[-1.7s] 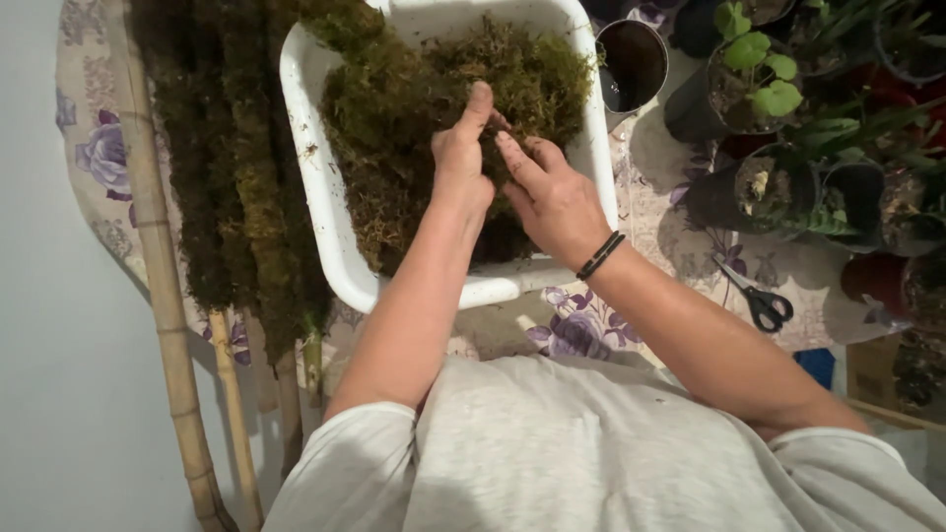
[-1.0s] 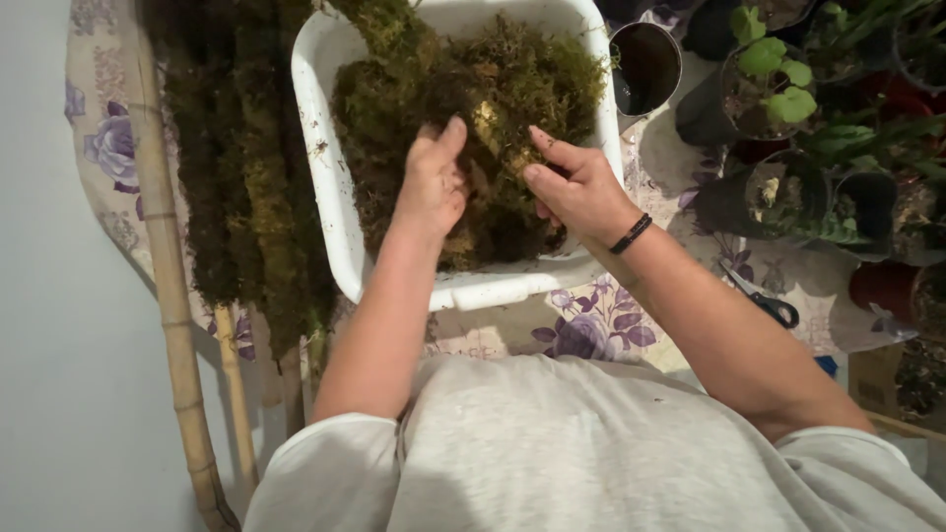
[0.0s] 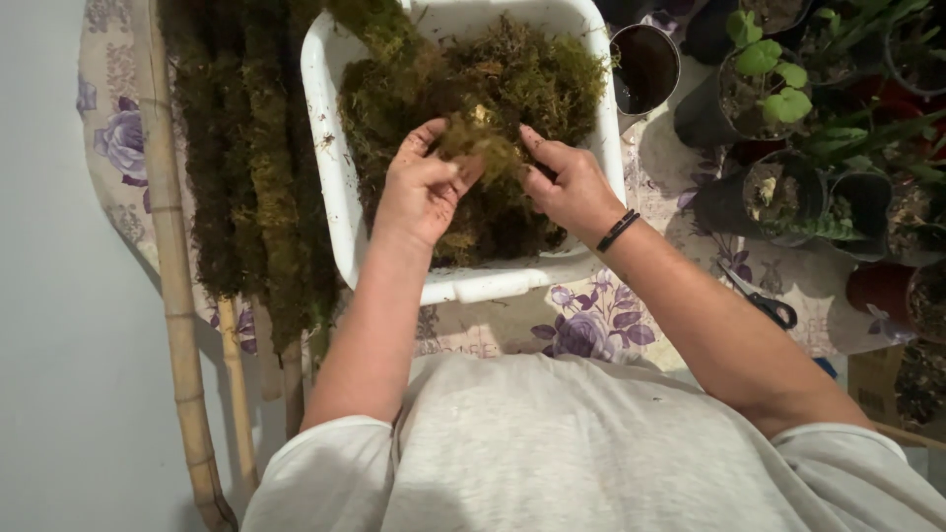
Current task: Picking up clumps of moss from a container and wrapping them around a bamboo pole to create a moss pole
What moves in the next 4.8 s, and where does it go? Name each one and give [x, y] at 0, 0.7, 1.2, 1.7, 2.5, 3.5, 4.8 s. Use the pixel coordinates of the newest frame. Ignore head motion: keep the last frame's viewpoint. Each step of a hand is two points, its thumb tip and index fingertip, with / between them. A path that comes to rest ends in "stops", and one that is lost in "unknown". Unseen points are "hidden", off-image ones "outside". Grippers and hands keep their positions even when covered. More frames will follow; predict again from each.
bamboo pole partly wrapped in moss: [497, 136] [502, 132] [510, 138] [520, 144] [517, 147] [490, 151] [525, 139]
small olive moss clump: [480, 148] [490, 134] [512, 136] [519, 144] [517, 147] hidden hidden
left hand: [461, 170]/[441, 126] [473, 130]/[472, 124] [496, 113]/[500, 112] [510, 126]/[522, 112] [490, 136]/[524, 116] [482, 112]/[447, 133] [459, 206]/[452, 171]
right hand: [525, 169]/[521, 126] [527, 165]/[527, 130] [523, 166]/[528, 127] [527, 169]/[537, 138] [525, 166]/[536, 146] [505, 180]/[514, 165] [547, 139]/[539, 169]

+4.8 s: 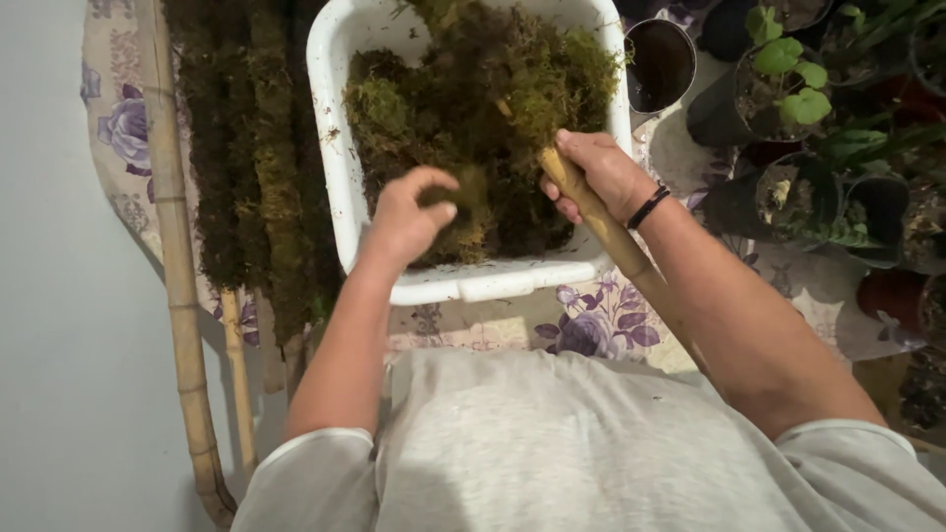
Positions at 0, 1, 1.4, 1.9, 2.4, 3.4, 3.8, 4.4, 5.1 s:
green moss clump: [378, 106] [378, 106] [378, 106] [378, 106] [421, 125] [400, 144] [384, 135] [477, 105] [516, 118]
left hand: [466, 205]/[459, 169] [425, 180]/[425, 161] [402, 194]/[404, 168] [487, 181]/[456, 132] [409, 150]/[399, 104] [415, 257]/[421, 219] [433, 171]/[433, 163] [448, 125]/[459, 107] [477, 139]/[522, 100]
right hand: [558, 137]/[548, 168] [534, 168]/[543, 181] [528, 164]/[547, 178] [523, 161]/[561, 179] [522, 162]/[564, 179] [524, 163]/[548, 170] [523, 167]/[549, 175] [526, 163]/[565, 179] [523, 160]/[562, 175]

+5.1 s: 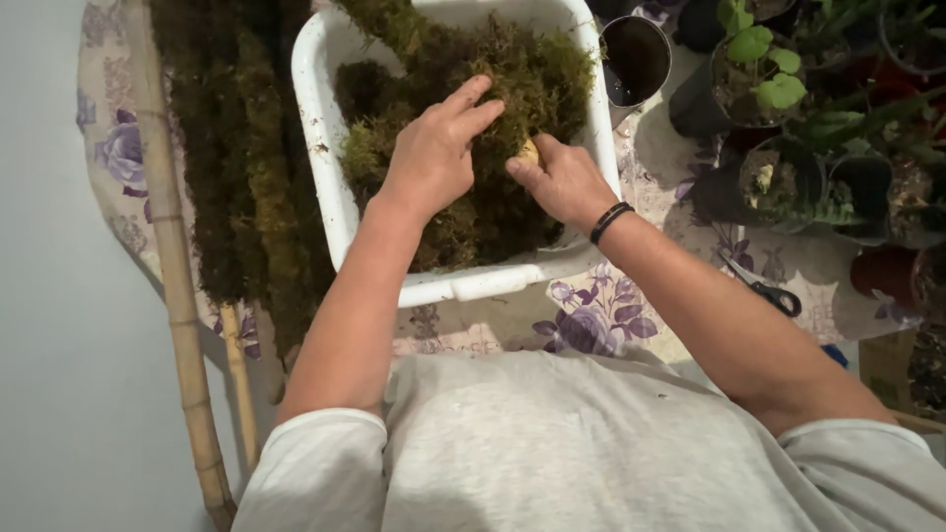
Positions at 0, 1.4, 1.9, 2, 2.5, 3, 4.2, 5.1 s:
bamboo pole partly wrapped in moss: [514, 133] [504, 156] [503, 140] [506, 136] [494, 141] [494, 141] [484, 132] [495, 124]
green moss clump: [495, 118] [498, 151] hidden hidden hidden hidden hidden hidden
left hand: [459, 141]/[500, 101] [499, 132]/[501, 117] [458, 104]/[392, 71] [439, 109]/[396, 92] [448, 109]/[434, 74] [454, 95]/[434, 77] [491, 182]/[456, 114] [449, 210]/[428, 132]
right hand: [506, 159]/[545, 172] [519, 178]/[513, 117] [523, 153]/[528, 160] [525, 149]/[524, 149] [526, 150]/[512, 169] [522, 140]/[520, 111] [507, 135]/[510, 152] [523, 128]/[518, 141]

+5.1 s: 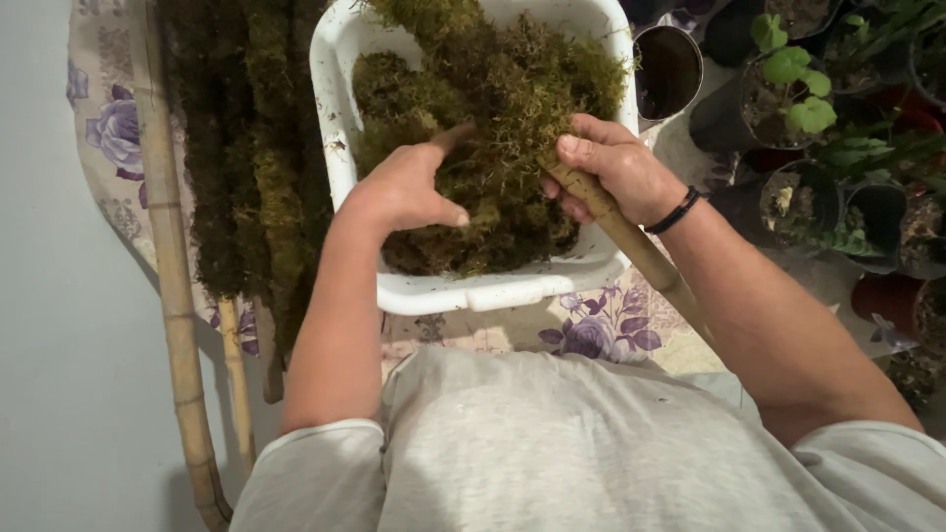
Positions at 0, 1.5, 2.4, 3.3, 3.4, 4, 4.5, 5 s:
bamboo pole partly wrapped in moss: [532, 136] [510, 144] [524, 114] [531, 135] [528, 135] [506, 131] [534, 142] [525, 145]
left hand: [480, 223]/[458, 138] [497, 103]/[487, 82] [520, 182]/[488, 117] [529, 160]/[500, 119] [531, 158]/[509, 161] [524, 161]/[504, 161] [519, 178]/[498, 141] [477, 163]/[479, 142]
right hand: [562, 143]/[554, 154] [511, 146]/[540, 161] [520, 121]/[554, 83] [531, 122]/[528, 131] [528, 116]/[536, 150] [501, 145]/[537, 118] [529, 107]/[521, 126] [525, 108]/[522, 123]

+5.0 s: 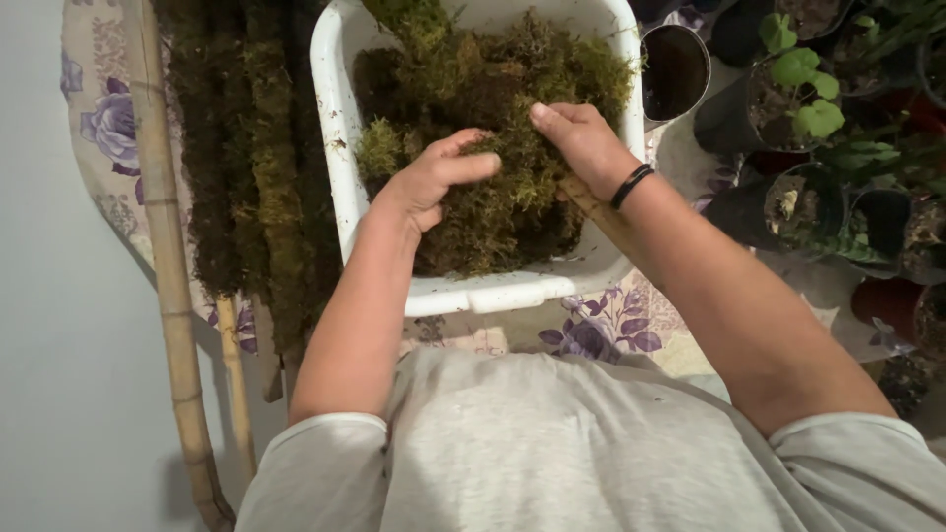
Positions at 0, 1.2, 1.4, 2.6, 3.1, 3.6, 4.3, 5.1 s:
bamboo pole partly wrapped in moss: [529, 145] [530, 153] [529, 151] [528, 151] [541, 141] [540, 139] [540, 137] [535, 125]
left hand: [480, 163]/[482, 142] [468, 172]/[485, 174] [455, 173]/[475, 176] [465, 277]/[487, 180] [523, 147]/[500, 123] [522, 162]/[486, 118] [526, 160]/[516, 115] [504, 152]/[482, 134]
right hand: [529, 108]/[526, 123] [532, 110]/[526, 117] [530, 112]/[528, 130] [530, 108]/[529, 112] [546, 95]/[529, 110] [544, 96]/[553, 95] [561, 140]/[548, 105] [532, 151]/[553, 111]

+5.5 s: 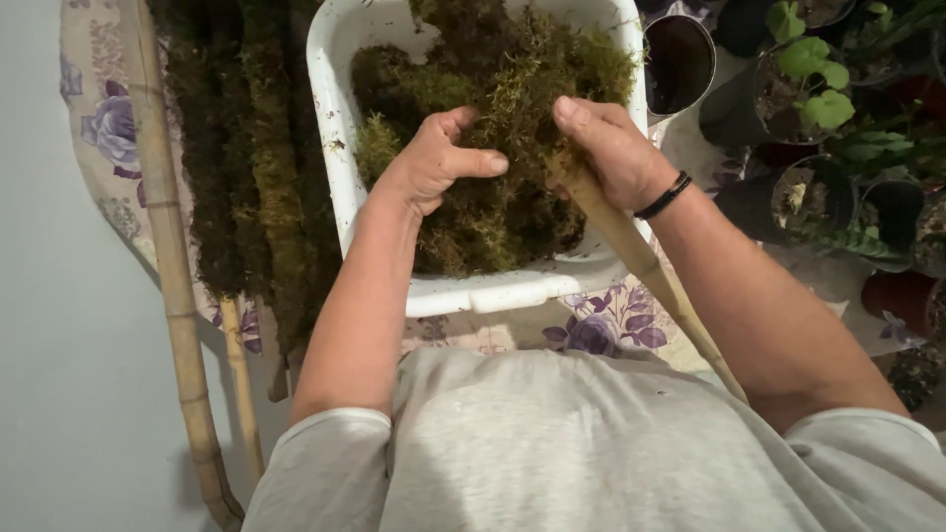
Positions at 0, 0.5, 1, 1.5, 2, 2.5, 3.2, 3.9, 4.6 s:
bamboo pole partly wrapped in moss: [535, 130] [527, 126] [533, 129] [528, 122] [520, 133] [519, 127] [517, 135] [516, 125] [516, 127]
left hand: [505, 162]/[483, 109] [496, 125]/[476, 141] [518, 165]/[487, 119] [483, 127]/[475, 128] [503, 136]/[499, 113] [506, 160]/[495, 139] [526, 163]/[508, 142] [511, 165]/[515, 140] [524, 198]/[476, 155]
right hand: [556, 106]/[567, 136] [515, 138]/[570, 96] [524, 109]/[546, 135] [524, 129]/[558, 105] [520, 113]/[545, 117] [518, 138]/[531, 126] [519, 116]/[535, 114] [535, 120]/[545, 98] [527, 119]/[544, 89]

